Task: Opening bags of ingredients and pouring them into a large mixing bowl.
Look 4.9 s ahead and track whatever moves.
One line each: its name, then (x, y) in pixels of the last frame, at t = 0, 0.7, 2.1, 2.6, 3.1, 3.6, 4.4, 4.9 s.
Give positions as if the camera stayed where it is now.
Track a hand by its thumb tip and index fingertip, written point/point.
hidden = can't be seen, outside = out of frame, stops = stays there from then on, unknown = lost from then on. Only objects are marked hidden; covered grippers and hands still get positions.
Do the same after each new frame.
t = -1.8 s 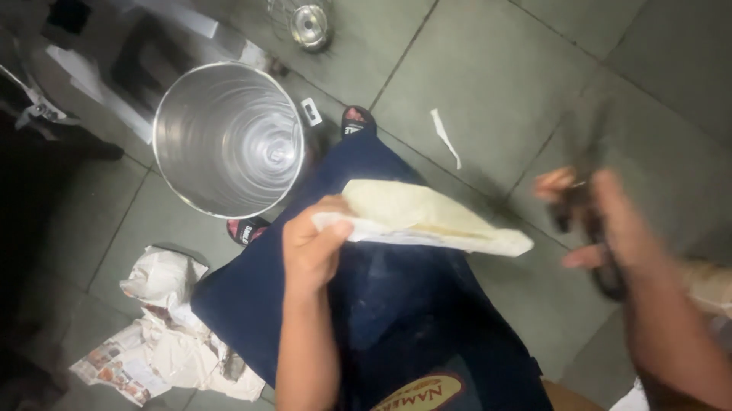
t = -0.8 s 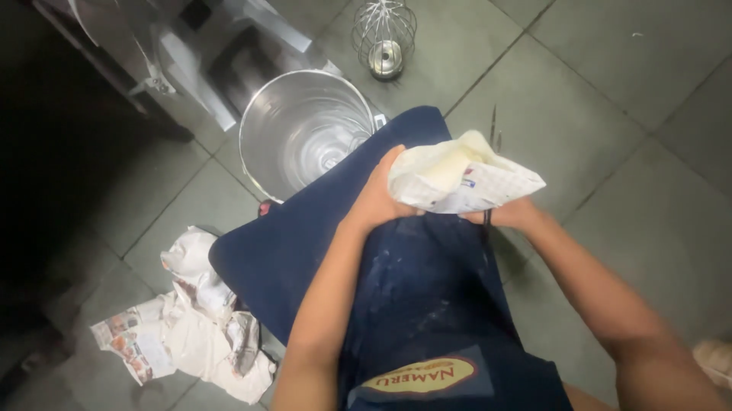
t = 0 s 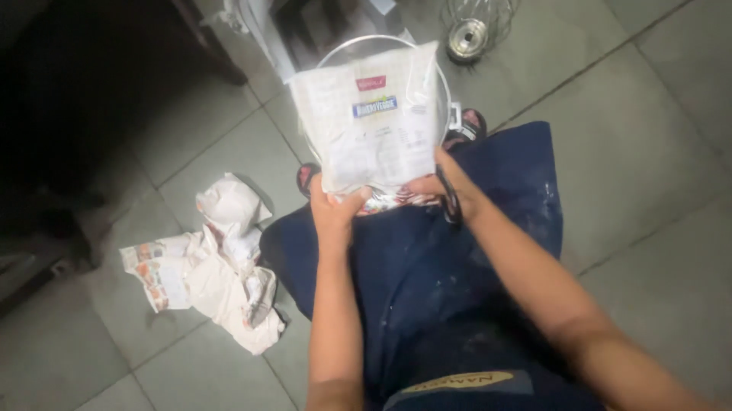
large black-handled scissors: (448, 196) (416, 192) (418, 188) (414, 188) (427, 152) (419, 128) (414, 153) (412, 165)
white printed ingredient bag: (372, 128) (367, 163) (365, 155) (363, 141) (368, 138) (385, 134) (370, 132) (374, 125)
left hand: (370, 200)/(344, 174) (338, 182)/(338, 172) (341, 162)/(355, 178) (362, 153)/(370, 167) (370, 145)/(367, 161) (378, 144)/(376, 158) (366, 127)/(374, 136) (366, 130)/(373, 139)
right hand: (412, 195)/(402, 150) (391, 176)/(384, 180) (398, 170)/(391, 175) (403, 161)/(395, 172) (409, 160)/(421, 149) (419, 126)/(418, 114) (412, 151)/(407, 140) (412, 158)/(409, 148)

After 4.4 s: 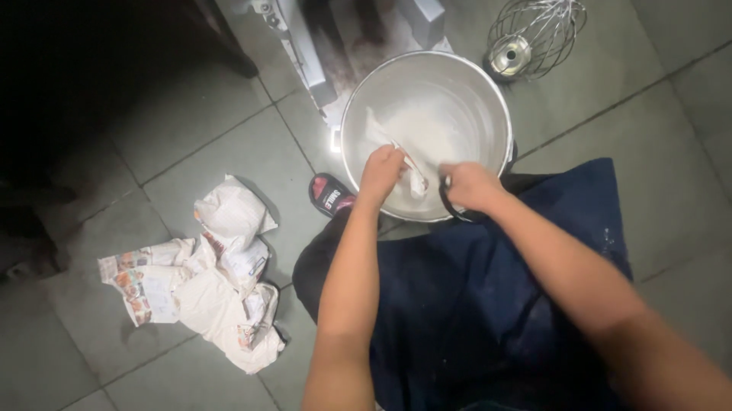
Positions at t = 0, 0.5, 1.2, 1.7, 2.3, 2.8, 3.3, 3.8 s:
large black-handled scissors: (447, 190) (443, 201) (451, 164) (464, 180) (481, 201) (468, 188) (476, 156) (467, 188)
white printed ingredient bag: (403, 158) (409, 151) (419, 154) (409, 165) (429, 135) (424, 147) (415, 127) (431, 121)
left hand: (400, 153)/(405, 162) (400, 156)/(404, 165) (418, 166)/(421, 166) (420, 155)/(415, 156) (431, 156)/(431, 145) (402, 125)/(409, 133) (413, 135)/(417, 146) (418, 139)/(419, 150)
right hand: (446, 188)/(441, 174) (445, 195)/(441, 183) (457, 169)/(452, 153) unknown

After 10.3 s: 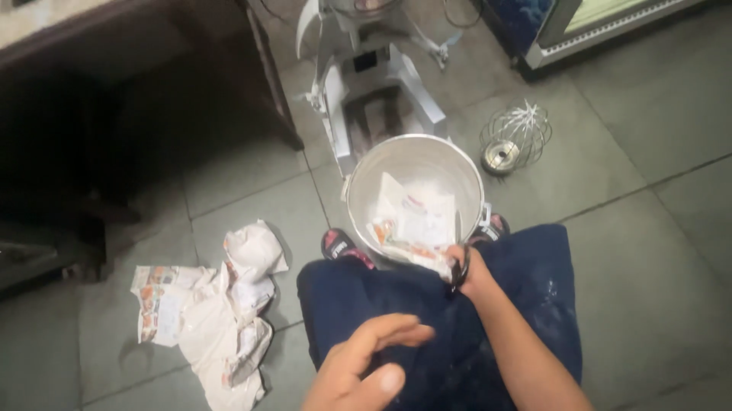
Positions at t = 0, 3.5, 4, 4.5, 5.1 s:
large black-handled scissors: (460, 251) hidden hidden (539, 320) outside
white printed ingredient bag: (414, 226) hidden hidden (641, 306) (641, 306)
white printed ingredient bag: (254, 250) (254, 250) (234, 284) (189, 329) outside
left hand: (396, 387)/(407, 331) (296, 383)/(297, 385) (251, 300)/(246, 307) (188, 330)/(170, 339) outside

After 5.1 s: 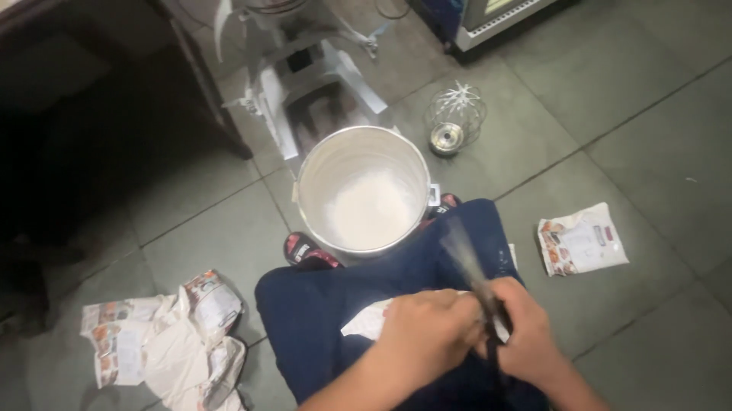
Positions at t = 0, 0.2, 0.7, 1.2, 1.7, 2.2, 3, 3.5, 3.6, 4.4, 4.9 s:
large black-handled scissors: (486, 297) (540, 278) (542, 305) (584, 388) (563, 372) (648, 314) (654, 297) (682, 335) (666, 332) (661, 329) (654, 356)
white printed ingredient bag: (383, 320) (437, 300) (445, 299) (429, 309) (420, 310) (506, 310) (510, 300) (522, 311) (507, 311) (510, 310) (476, 292)
left hand: (478, 327)/(464, 309) (506, 319)/(488, 294) (489, 320)/(486, 307) (515, 330)/(511, 319) (548, 327)/(543, 323) (458, 327)/(468, 296) (452, 293)/(452, 282) (453, 297)/(447, 293) (455, 310)/(450, 285) (428, 298)/(444, 277) (396, 261)/(419, 262)
right hand: (474, 330)/(481, 290) (510, 301)/(524, 276) (517, 303)/(540, 277) (531, 387)/(545, 354) (541, 378)/(536, 345) (589, 317)/(626, 298) (608, 310)/(642, 293) (630, 322)/(672, 315) (622, 320)/(663, 317) (629, 325)/(672, 309) (614, 360)/(656, 303)

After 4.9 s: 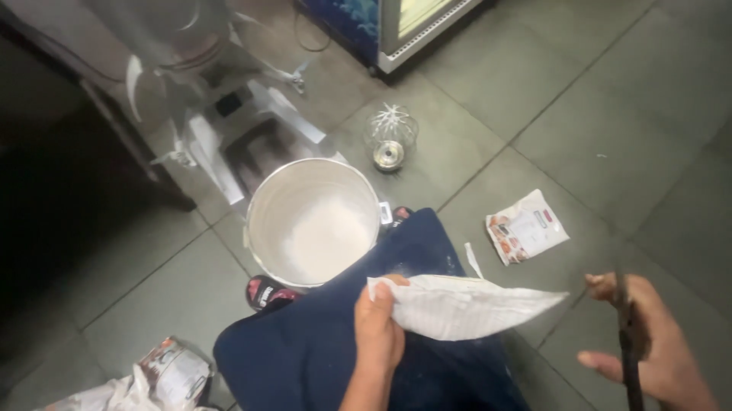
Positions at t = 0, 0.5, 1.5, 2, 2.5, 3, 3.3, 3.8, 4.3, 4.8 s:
large black-handled scissors: (627, 337) (607, 324) (583, 324) (593, 328) (567, 320) (561, 333) (544, 352) (541, 351) (646, 342) (612, 328)
white printed ingredient bag: (463, 307) (451, 310) (462, 313) (468, 317) (469, 314) (481, 320) (489, 341) (483, 341) (520, 339) (518, 348)
thin white strip of bag: hidden hidden hidden hidden hidden hidden (541, 344) (447, 337) (366, 316) (341, 310)
left hand: (384, 288)/(405, 287) (370, 281)/(395, 283) (384, 275)/(407, 280) (392, 272)/(415, 279) (404, 279)/(416, 276) (436, 296)/(442, 286) (466, 319)/(469, 309) (491, 345)/(492, 339) (500, 349)/(501, 340) (400, 306)/(368, 277)
right hand: (596, 348)/(615, 288) (630, 378)/(615, 302) (611, 362)/(595, 308) (622, 376)/(599, 310) (592, 360)/(578, 308) (586, 372)/(571, 322) (562, 391)/(552, 343) (554, 403)/(557, 356) (609, 384)/(603, 335) (624, 351)/(593, 348)

